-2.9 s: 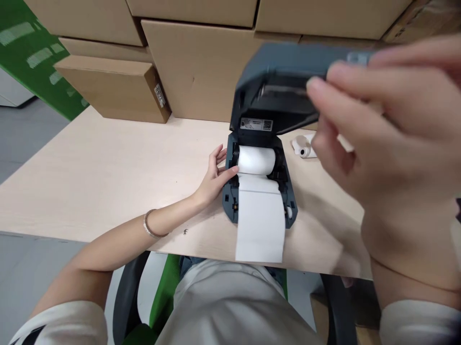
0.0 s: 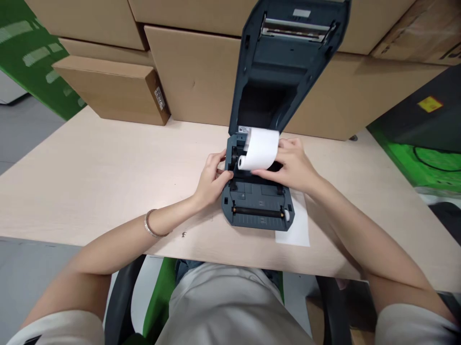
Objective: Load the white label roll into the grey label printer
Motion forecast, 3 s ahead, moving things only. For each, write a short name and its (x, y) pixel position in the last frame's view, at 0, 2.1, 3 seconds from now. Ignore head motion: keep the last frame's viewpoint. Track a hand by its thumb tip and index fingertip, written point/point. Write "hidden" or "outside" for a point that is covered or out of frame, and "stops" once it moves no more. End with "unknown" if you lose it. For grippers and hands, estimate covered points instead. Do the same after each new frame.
grey label printer's hinged lid: (285, 62) (296, 88) (263, 174)
small white paper roll: (256, 159) (253, 175) hidden
left hand: (229, 172)/(231, 150) (247, 254)/(261, 271) (260, 226)/(272, 213)
right hand: (254, 169)/(254, 163) (404, 49)/(296, 78) (269, 223)/(268, 166)

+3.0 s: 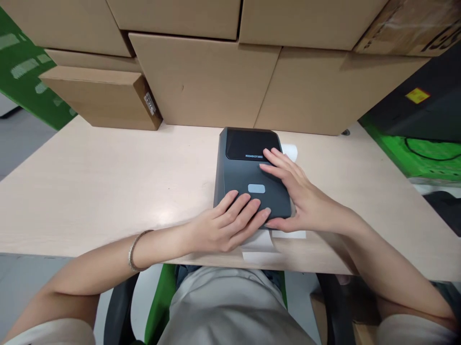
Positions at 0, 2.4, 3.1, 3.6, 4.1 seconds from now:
grey label printer's hinged lid: (254, 174) (266, 65) stops
small white paper roll: hidden (250, 168) (307, 158) hidden hidden
left hand: (253, 227)/(264, 213) (221, 172)/(230, 157) stops
right hand: (263, 224)/(258, 167) (229, 165)/(224, 151) (303, 161)/(302, 157) unknown

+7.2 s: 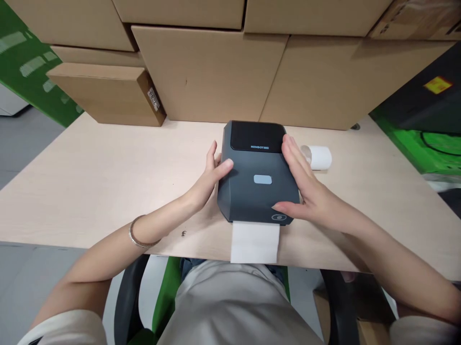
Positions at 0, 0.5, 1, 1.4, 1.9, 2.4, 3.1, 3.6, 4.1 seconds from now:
grey label printer's hinged lid: (258, 170) (256, 171) (258, 170) (258, 170) (262, 121) (267, 54) (273, 53) stops
large white label roll: hidden hidden hidden hidden (251, 160) (251, 160) (281, 125) (283, 146) (288, 145)
left hand: (231, 159)/(214, 138) (238, 174)/(221, 133) (219, 158)/(214, 143) (218, 157)/(215, 144) (229, 163)/(213, 143) (227, 171)/(218, 146) stops
right hand: (270, 205)/(284, 140) (268, 209)/(283, 148) (265, 212)/(257, 182) (260, 222)/(254, 184) unknown

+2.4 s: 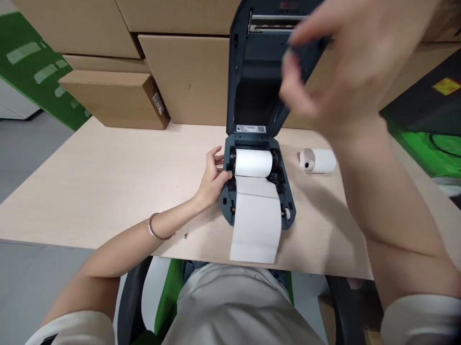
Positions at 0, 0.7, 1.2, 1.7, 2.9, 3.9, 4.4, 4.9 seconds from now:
grey label printer's hinged lid: (270, 59) (276, 59) (276, 59) (276, 59) (276, 59) (276, 59) (279, 59) (260, 174)
large white label roll: (254, 163) (284, 130) (287, 149) (291, 148) stops
small white paper roll: (318, 161) (318, 161) (318, 161) (320, 161) (257, 174) (253, 174) stops
left hand: (230, 174)/(221, 149) (231, 174)/(222, 151) (230, 173)/(222, 151) (230, 173)/(222, 151) (232, 174)/(223, 149) (253, 216)/(239, 156) (253, 233)/(277, 227) (255, 233)/(271, 214)
right hand: (280, 61)/(256, 56) (283, 157)/(276, 117) (282, 160)/(274, 143) (322, 166)/(325, 153) (257, 187)/(248, 180) (307, 257)/(280, 228) outside/(291, 41) (272, 211)/(266, 152)

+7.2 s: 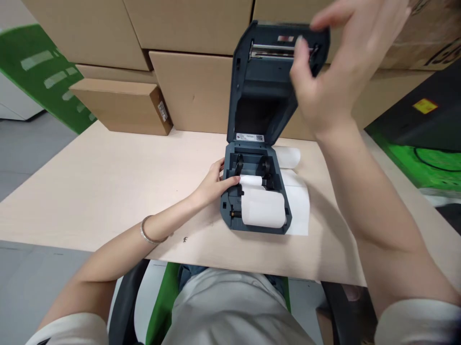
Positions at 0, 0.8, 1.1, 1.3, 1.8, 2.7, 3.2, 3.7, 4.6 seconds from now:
grey label printer's hinged lid: (272, 79) (270, 77) (270, 77) (270, 77) (270, 77) (270, 77) (270, 77) (270, 78) (258, 178)
large white label roll: (287, 157) (287, 157) (287, 157) (287, 157) (274, 159) (250, 162) (248, 168) (252, 170) (252, 170)
small white paper roll: (251, 181) (281, 138) (328, 140) (309, 165) hidden hidden hidden (314, 175) (314, 175)
left hand: (240, 177)/(235, 158) (229, 176)/(238, 159) (228, 176)/(238, 157) (228, 176)/(238, 157) (228, 176)/(237, 157) (228, 177)/(235, 156) (228, 177)/(233, 157) (230, 176)/(235, 155) (234, 169)/(226, 146)
right hand: (252, 124)/(257, 113) (282, 150)/(280, 141) (322, 147)/(328, 144) (305, 169)/(305, 164) unknown

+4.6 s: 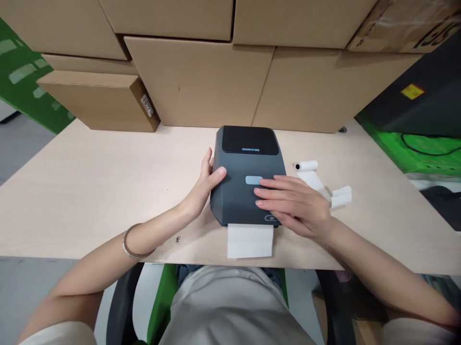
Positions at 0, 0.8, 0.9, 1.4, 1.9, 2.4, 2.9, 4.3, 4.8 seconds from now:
grey label printer's hinged lid: (249, 172) (250, 175) (250, 175) (250, 175) (267, 126) (257, 66) (261, 66) stops
large white label roll: (244, 164) (244, 164) (244, 164) (244, 164) (244, 164) (244, 164) (243, 164) (285, 145) (285, 145)
small white paper roll: (306, 166) (306, 166) (306, 166) (306, 166) (306, 166) (306, 166) hidden (351, 150) (241, 159)
left hand: (224, 165)/(216, 141) (216, 170)/(210, 145) (209, 165)/(205, 146) (206, 160)/(208, 147) (225, 170)/(213, 149) (221, 176)/(209, 146) (220, 176)/(211, 149) stops
right hand: (273, 209)/(251, 206) (266, 220)/(266, 193) (264, 219)/(264, 185) (253, 223)/(255, 183) (285, 149)/(279, 119) (276, 25)/outside (242, 176)/(240, 159) (335, 159)/(338, 150) (244, 165)/(240, 163)

